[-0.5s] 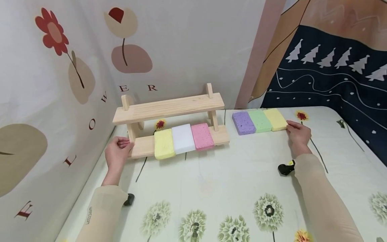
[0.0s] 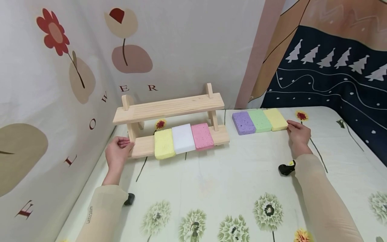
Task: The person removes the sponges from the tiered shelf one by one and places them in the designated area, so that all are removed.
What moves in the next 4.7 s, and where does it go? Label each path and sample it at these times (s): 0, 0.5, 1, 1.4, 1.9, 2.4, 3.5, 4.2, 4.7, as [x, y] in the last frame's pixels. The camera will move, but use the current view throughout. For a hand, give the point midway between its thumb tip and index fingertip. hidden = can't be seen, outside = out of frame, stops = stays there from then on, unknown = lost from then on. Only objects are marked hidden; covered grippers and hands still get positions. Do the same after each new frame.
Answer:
pink sponge: [203, 136] [203, 136] [203, 136] [203, 136] [203, 136] [203, 136] [203, 136] [203, 136] [211, 136]
right hand: [284, 122] [286, 121] [289, 120] [286, 112] [265, 113] [241, 117] [206, 136] [206, 137] [215, 137]

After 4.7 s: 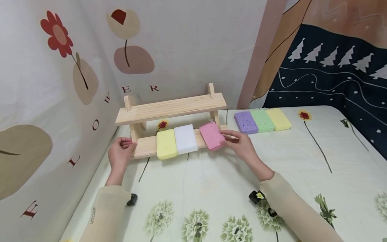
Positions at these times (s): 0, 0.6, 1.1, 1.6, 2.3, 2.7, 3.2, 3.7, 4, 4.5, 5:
pink sponge: [213, 136] [223, 137] [239, 134] [250, 137] [255, 143] [255, 144] stops
right hand: [217, 137] [230, 137] [245, 135] [257, 138] [260, 143] [261, 145] [261, 147] [260, 149] [261, 147] [261, 145] [256, 144]

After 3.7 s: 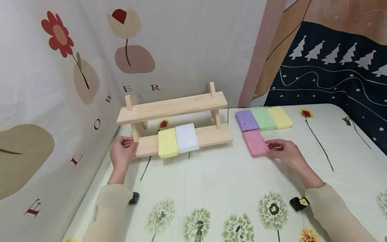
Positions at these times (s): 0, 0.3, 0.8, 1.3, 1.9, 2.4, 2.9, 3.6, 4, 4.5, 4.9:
white sponge: [187, 138] [187, 138] [187, 138] [187, 138] [187, 138] [187, 138] [187, 138] [186, 138] [189, 138] [201, 140] [217, 140]
right hand: [262, 148] [263, 146] [262, 143] [257, 142] [238, 139] [216, 136] [199, 139] [190, 141] [194, 141] [209, 142] [226, 141]

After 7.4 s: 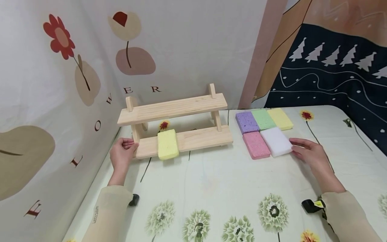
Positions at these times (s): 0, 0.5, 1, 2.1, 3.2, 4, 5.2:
yellow sponge: [168, 145] [168, 145] [168, 145] [168, 145] [168, 145] [169, 147] [228, 136]
right hand: [286, 143] [286, 145] [288, 142] [241, 135] [176, 144] [173, 148] [235, 137]

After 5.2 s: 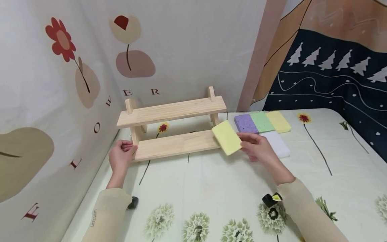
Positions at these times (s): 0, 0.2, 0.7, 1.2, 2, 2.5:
yellow sponge: [227, 138] [243, 133] [280, 127] [286, 133] [295, 143] [295, 143]
right hand: [234, 139] [251, 133] [286, 130] unknown

